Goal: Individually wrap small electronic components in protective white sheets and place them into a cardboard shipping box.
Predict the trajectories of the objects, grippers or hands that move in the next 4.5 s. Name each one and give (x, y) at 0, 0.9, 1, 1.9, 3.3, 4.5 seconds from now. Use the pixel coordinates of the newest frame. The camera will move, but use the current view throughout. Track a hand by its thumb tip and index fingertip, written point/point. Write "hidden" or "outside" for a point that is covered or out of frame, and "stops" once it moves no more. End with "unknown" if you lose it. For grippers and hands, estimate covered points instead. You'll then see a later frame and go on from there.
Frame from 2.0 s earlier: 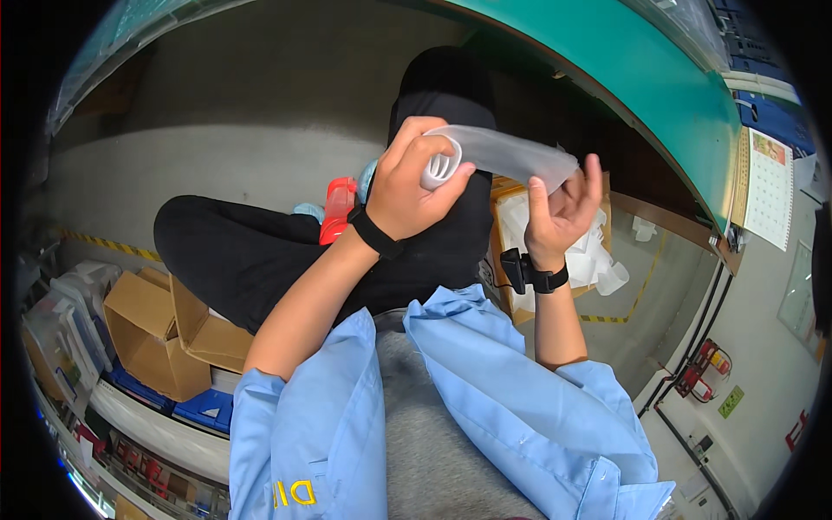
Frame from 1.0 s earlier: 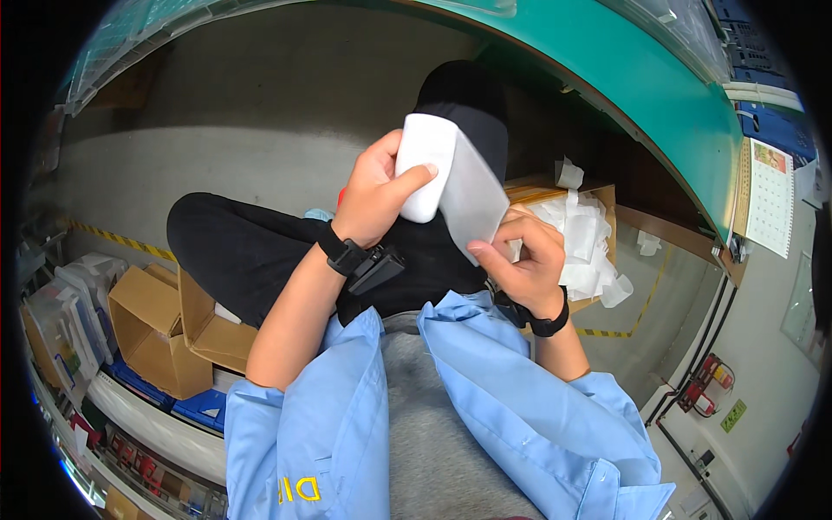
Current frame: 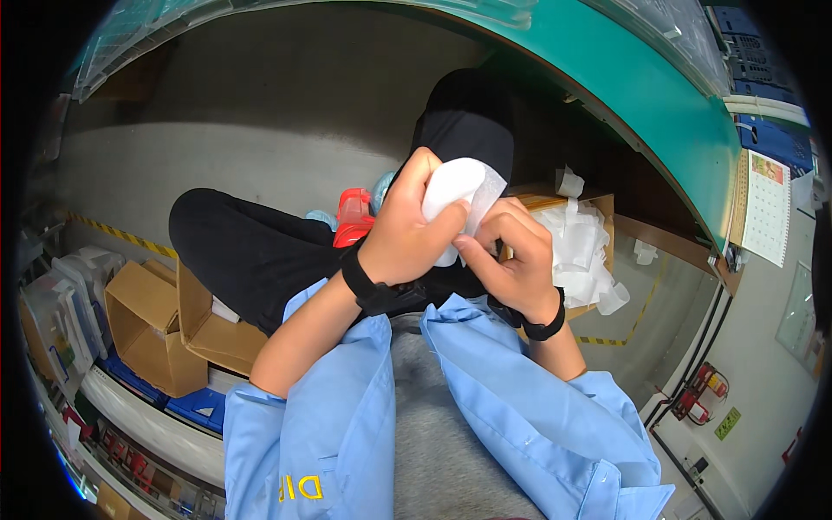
white protective sheet: (462, 195) (457, 206) (494, 215) hidden hidden hidden
white-wrapped bundle of circuit boards: hidden hidden hidden hidden (238, 281) (283, 241)
left hand: (461, 211)/(456, 172) (477, 204)/(464, 165) (483, 199)/(473, 163) (200, 337)/(202, 335) (249, 279)/(238, 285) (295, 277)/(245, 254)
right hand: (463, 243)/(484, 246) (466, 240)/(489, 226) (497, 241)/(518, 231) (524, 291)/(522, 297) (616, 211)/(617, 202) (376, 294)/(373, 232)

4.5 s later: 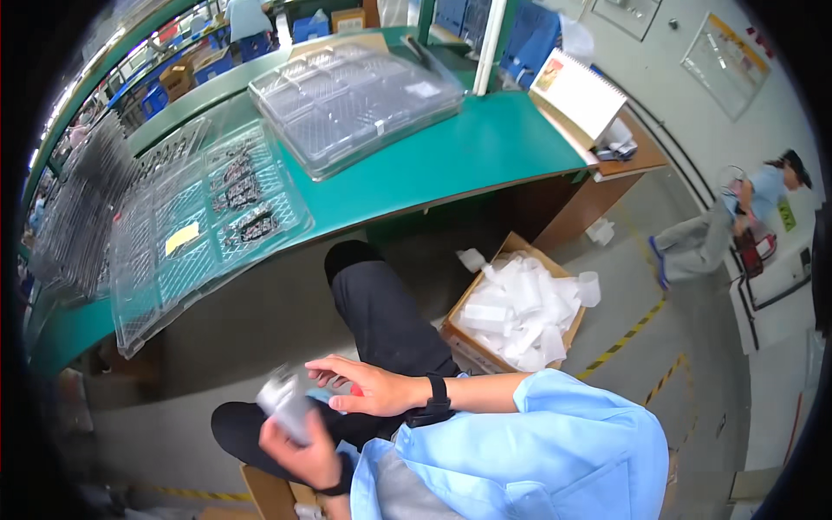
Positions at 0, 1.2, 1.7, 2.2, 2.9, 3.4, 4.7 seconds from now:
white-wrapped bundle of circuit boards: (287, 403) (338, 356) (297, 385) (291, 397) (288, 387) (286, 387) (285, 396)
left hand: (304, 420)/(270, 419) (318, 378)/(320, 378) (284, 404)/(286, 403) (282, 435)/(283, 432) (261, 441)/(273, 440) (267, 432)/(276, 429) (288, 419)/(274, 412)
right hand: (338, 397)/(317, 367) (335, 333)/(313, 349) (294, 356)/(290, 371) (295, 386)/(289, 385) (285, 387)/(273, 377) (287, 370)/(278, 373) (302, 368)/(272, 364)

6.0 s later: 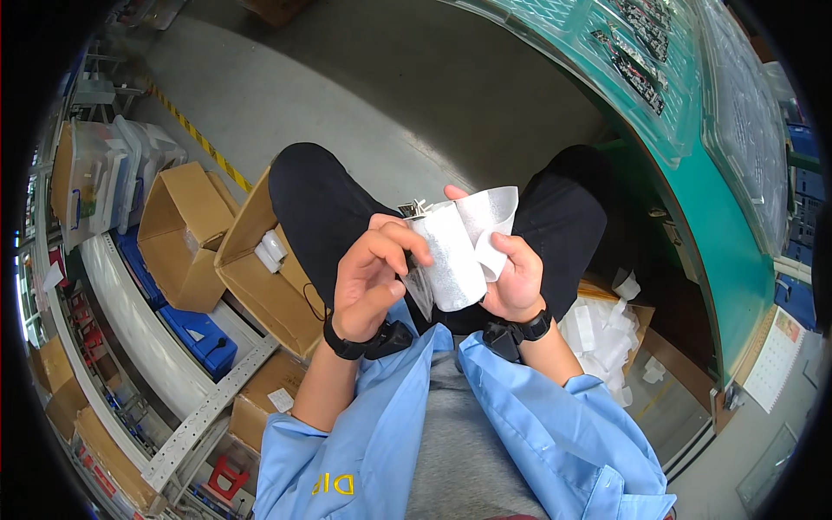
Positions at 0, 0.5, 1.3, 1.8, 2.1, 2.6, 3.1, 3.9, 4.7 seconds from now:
white-wrapped bundle of circuit boards: (452, 253) (450, 258) (444, 249) (450, 241) (436, 234) (422, 233) (431, 231) (453, 224) (441, 225)
left hand: (403, 286)/(402, 270) (418, 303)/(419, 256) (424, 268)/(431, 241) (427, 276)/(428, 244) (411, 271)/(413, 249) (411, 273)/(414, 261) (429, 290)/(432, 290) (471, 297)/(486, 295) (423, 211)/(443, 193)
right hand: (502, 235)/(448, 192) (494, 230)/(444, 196) (491, 236)/(456, 190) (487, 238)/(459, 203) (479, 204)/(444, 193) (460, 194)/(422, 201) (474, 219)/(448, 202) (488, 245)/(458, 207) (453, 231)/(442, 168)

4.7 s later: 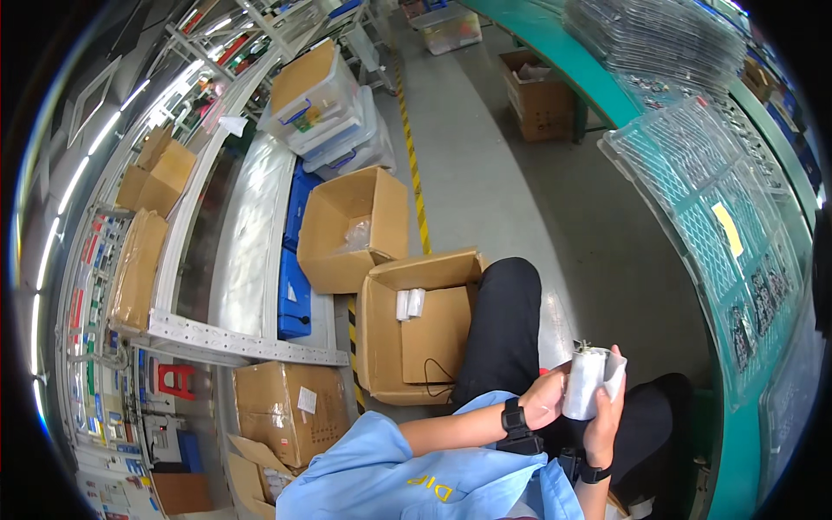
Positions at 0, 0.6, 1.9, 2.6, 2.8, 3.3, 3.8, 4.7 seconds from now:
white-wrapped bundle of circuit boards: (588, 382) (554, 375) (605, 381) (602, 376) (595, 372) (560, 379) (549, 383) (585, 389)
long black circuit board: hidden (560, 370) (575, 387) (609, 387) (620, 387) (724, 251) (697, 251) (702, 258)
left hand: (578, 367)/(595, 364) (539, 345)/(562, 352) (580, 350)/(599, 367) (585, 342)/(610, 358) (594, 341)/(616, 357) (569, 358)/(574, 355) (556, 355)/(574, 376) (586, 369)/(609, 360)
right hand: (603, 388)/(615, 349) (578, 389)/(577, 369) (586, 409)/(607, 391) (602, 402)/(607, 399) (624, 404)/(625, 405) (731, 269)/(730, 276) (710, 259)/(710, 253) (600, 403)/(615, 398)

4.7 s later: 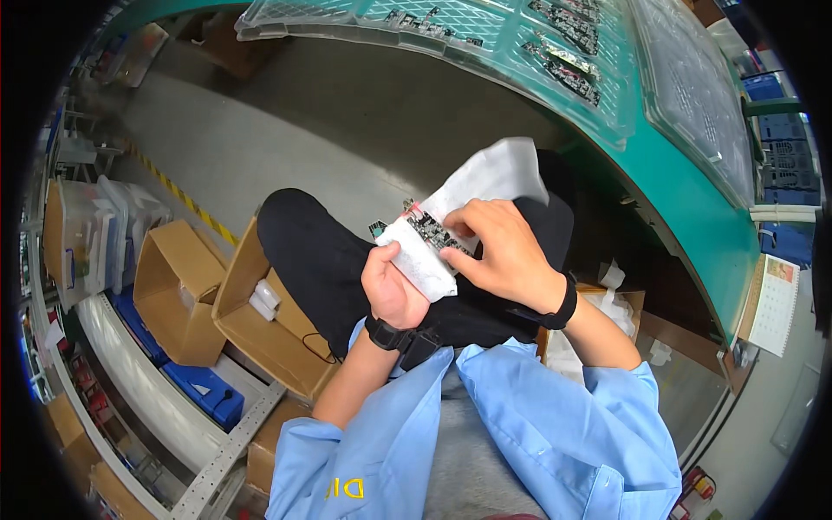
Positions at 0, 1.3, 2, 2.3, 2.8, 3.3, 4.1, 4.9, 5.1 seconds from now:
white-wrapped bundle of circuit boards: (419, 257) (401, 266) (362, 283) (369, 293) (442, 223) (461, 248) (436, 246) (360, 279) (366, 278)
long black circuit board: (434, 231) outside (435, 5) stops
small black circuit board: hidden hidden hidden hidden hidden (458, 218) (462, 216) outside outside
left hand: (397, 240)/(419, 207) (396, 254)/(409, 225) (348, 276)/(360, 253) (341, 260)/(366, 243) (458, 223)/(453, 208) (454, 235)/(467, 198) (446, 235)/(428, 218) (347, 265)/(342, 257) (354, 261)/(349, 255)
right hand: (445, 258)/(457, 240) outside outside outside (468, 278)/(467, 256) (468, 227)/(476, 215) (470, 220)/(468, 207) outside outside

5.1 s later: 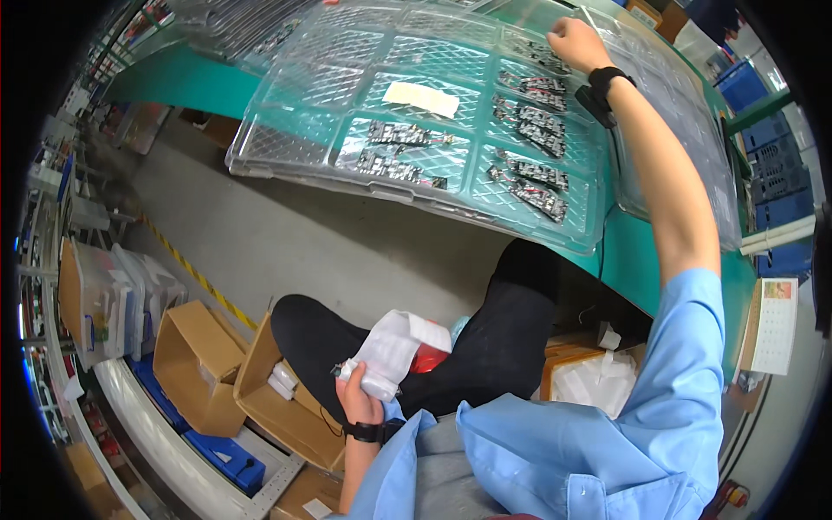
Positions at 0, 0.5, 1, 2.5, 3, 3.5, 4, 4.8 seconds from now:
white-wrapped bundle of circuit boards: (373, 377) (377, 380) (393, 387) (397, 387) (396, 387) (395, 386) (385, 388) (411, 381)
long black circuit board: (402, 134) (385, 138) (382, 142) (434, 118) (427, 124) (423, 141) (406, 146) (406, 146)
left hand: (361, 364)/(356, 357) (364, 367)/(360, 361) (366, 367)/(366, 363) (372, 363)/(371, 358) (373, 364)/(370, 357) (374, 362)/(372, 357) (363, 360)/(378, 353) (381, 363)/(414, 321)
right hand: (544, 38)/(552, 36) (385, 150)/(368, 128) (385, 158)/(368, 139) (468, 109)/(468, 115) (471, 121)/(473, 125) (448, 139)/(446, 131) (427, 167)/(433, 159) (426, 385)/(437, 370)

